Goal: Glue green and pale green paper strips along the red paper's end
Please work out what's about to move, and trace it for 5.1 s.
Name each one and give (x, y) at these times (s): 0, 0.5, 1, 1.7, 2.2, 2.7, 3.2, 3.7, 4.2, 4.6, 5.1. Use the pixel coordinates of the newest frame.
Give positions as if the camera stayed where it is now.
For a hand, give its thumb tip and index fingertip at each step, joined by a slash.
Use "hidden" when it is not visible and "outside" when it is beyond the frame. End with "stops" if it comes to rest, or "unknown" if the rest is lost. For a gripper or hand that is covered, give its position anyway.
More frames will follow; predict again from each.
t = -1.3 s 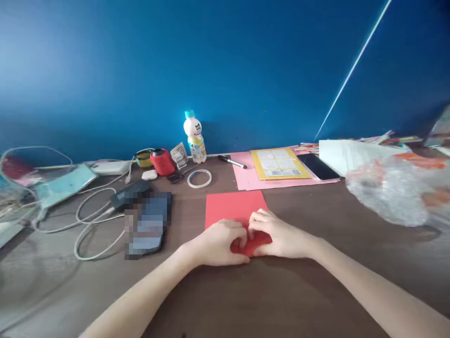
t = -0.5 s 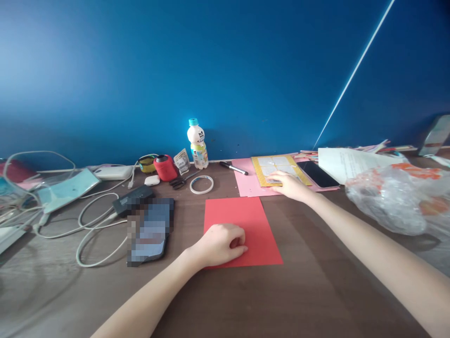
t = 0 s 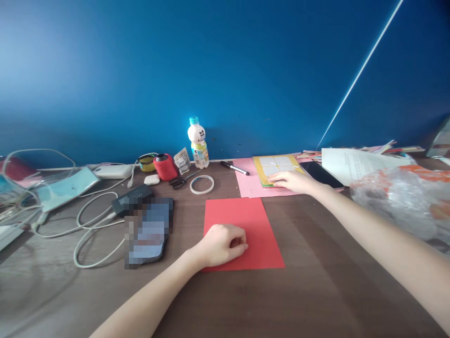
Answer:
green paper sheet: (268, 185) (271, 181) (267, 180) (267, 181) (266, 184) (270, 182) (293, 158) (254, 250) (245, 242) (247, 245) (251, 248)
left hand: (242, 247)/(239, 250) (243, 247)/(239, 251) (242, 246)/(239, 251) (242, 247)/(240, 251) (242, 246)/(239, 250) (242, 247)/(239, 251) (241, 233)/(244, 234) (219, 200)/(221, 193) (212, 210)/(216, 208) (219, 211)/(224, 207) (219, 211)/(222, 212)
right hand: (274, 184)/(267, 182) (278, 178)/(269, 178) (278, 184)/(268, 185) (275, 180)/(274, 188) (274, 184)/(273, 191) (278, 181)/(280, 186) (318, 122)/(314, 124) (232, 205)/(232, 204) (252, 206)/(247, 207) stops

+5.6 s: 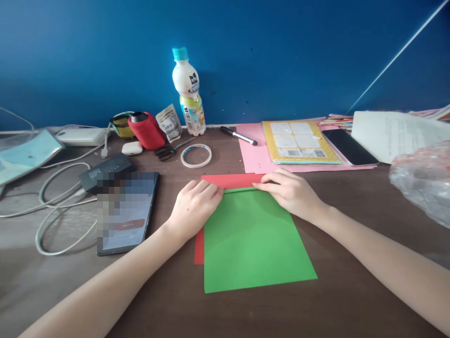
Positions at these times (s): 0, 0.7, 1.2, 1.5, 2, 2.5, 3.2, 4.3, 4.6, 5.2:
left hand: (216, 192)/(219, 194) (221, 193)/(226, 191) (220, 192)/(225, 188) (220, 192)/(225, 188) (221, 191)/(223, 190) (222, 191)/(221, 192) (221, 192)/(223, 190) stops
right hand: (266, 186)/(254, 188) (273, 183)/(253, 187) (275, 182)/(250, 187) (274, 182)/(251, 188) (272, 183)/(253, 190) (270, 185)/(253, 189) (270, 185)/(253, 189) (271, 186)/(256, 188) stops

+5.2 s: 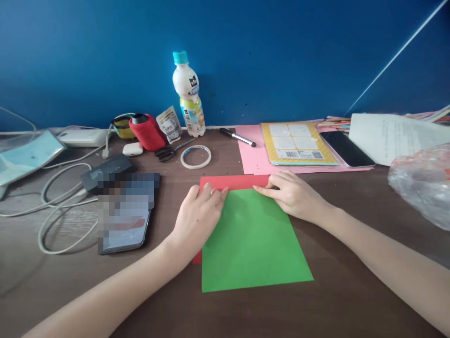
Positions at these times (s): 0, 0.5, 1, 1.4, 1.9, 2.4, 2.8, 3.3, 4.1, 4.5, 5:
left hand: (214, 200)/(224, 191) (221, 217)/(223, 196) (225, 213)/(230, 188) (226, 213)/(231, 190) (227, 212)/(235, 191) (231, 215)/(232, 192) (232, 213)/(227, 190) (240, 211)/(236, 190) (238, 218)/(234, 190) (226, 215)/(213, 189) (239, 220)/(243, 192)
right hand: (272, 188)/(254, 189) (271, 189)/(254, 190) (276, 192)/(258, 190) (290, 184)/(268, 184) (304, 169)/(287, 178) (264, 200)/(252, 179) (265, 203)/(252, 183) (269, 203)/(248, 192) (252, 208)/(243, 191) stops

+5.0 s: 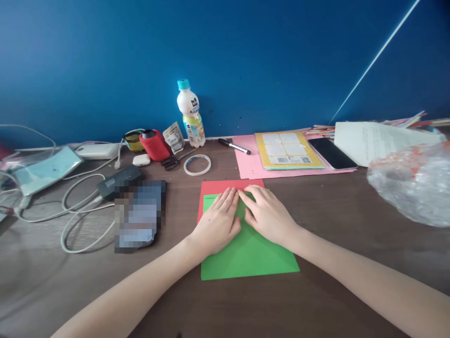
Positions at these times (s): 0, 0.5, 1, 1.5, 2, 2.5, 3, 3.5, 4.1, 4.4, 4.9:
green paper sheet: (245, 232) (246, 232) (245, 233) (246, 232) (244, 236) (254, 233) (259, 231) (256, 232) (232, 240) (213, 230) (241, 232)
left hand: (236, 218)/(239, 194) (237, 219)/(237, 195) (239, 220)/(237, 196) (235, 214)/(235, 194) (229, 204)/(231, 191) (236, 188)/(241, 192) (218, 192)/(220, 195) (234, 186)/(236, 189) (226, 192)/(224, 199) (209, 189)/(207, 193) (229, 185)/(227, 189)
right hand: (249, 208)/(239, 193) (259, 200)/(250, 192) (279, 196)/(270, 193) (241, 192)/(238, 191) (247, 196)/(243, 194) (251, 189)/(244, 191) (256, 186)/(255, 189) (253, 185)/(250, 188) (259, 196)/(256, 201) (277, 193)/(271, 199) (237, 199)/(230, 189)

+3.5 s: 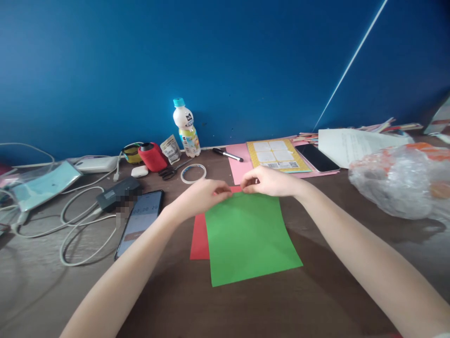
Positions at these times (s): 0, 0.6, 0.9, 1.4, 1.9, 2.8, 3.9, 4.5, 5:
green paper sheet: (250, 234) (227, 243) (210, 235) (235, 235) (233, 219) (208, 269) (202, 270) (212, 248) (215, 243)
left hand: (228, 192)/(230, 195) (220, 198)/(219, 205) (205, 195)/(204, 200) (223, 191)/(221, 196) (214, 181)/(211, 182) (228, 197)/(223, 206) (228, 198)/(225, 207) (229, 203)/(233, 197) (233, 210)/(235, 196)
right hand: (245, 191)/(243, 193) (251, 200)/(249, 205) (267, 196)/(262, 202) (231, 204)/(224, 195) (238, 187)/(236, 186) (232, 200)/(232, 202) (233, 201)/(232, 207) (236, 194)/(238, 197) (243, 198)/(234, 196)

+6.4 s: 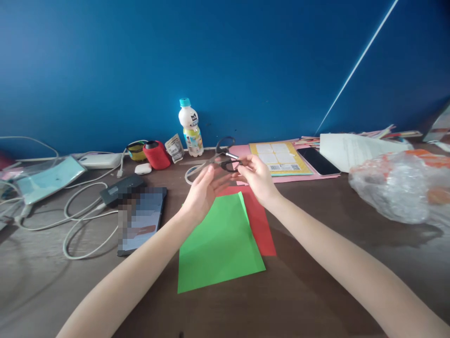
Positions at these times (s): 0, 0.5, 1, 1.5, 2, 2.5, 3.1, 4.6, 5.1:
green paper sheet: (219, 239) (219, 239) (223, 245) (230, 184) (233, 156) (182, 134) (193, 129) (198, 141) (194, 139)
black-handled scissors: (222, 164) (220, 171) (250, 155) (251, 144) (280, 128) (244, 180) (250, 174) stops
left hand: (214, 168)/(221, 160) (223, 171)/(223, 164) (229, 209)/(224, 200) (208, 147)/(217, 134) (212, 154)/(209, 148) (175, 140)/(172, 132) (181, 140)/(181, 131) (184, 146)/(185, 137) (184, 144)/(185, 135)
right hand: (237, 165)/(238, 160) (226, 181)/(225, 174) (237, 172)/(247, 164) (249, 164)/(258, 154) (259, 146)/(276, 138) (238, 192)/(251, 189) (244, 188)/(254, 185) (240, 188)/(253, 193) (241, 191)/(256, 193)

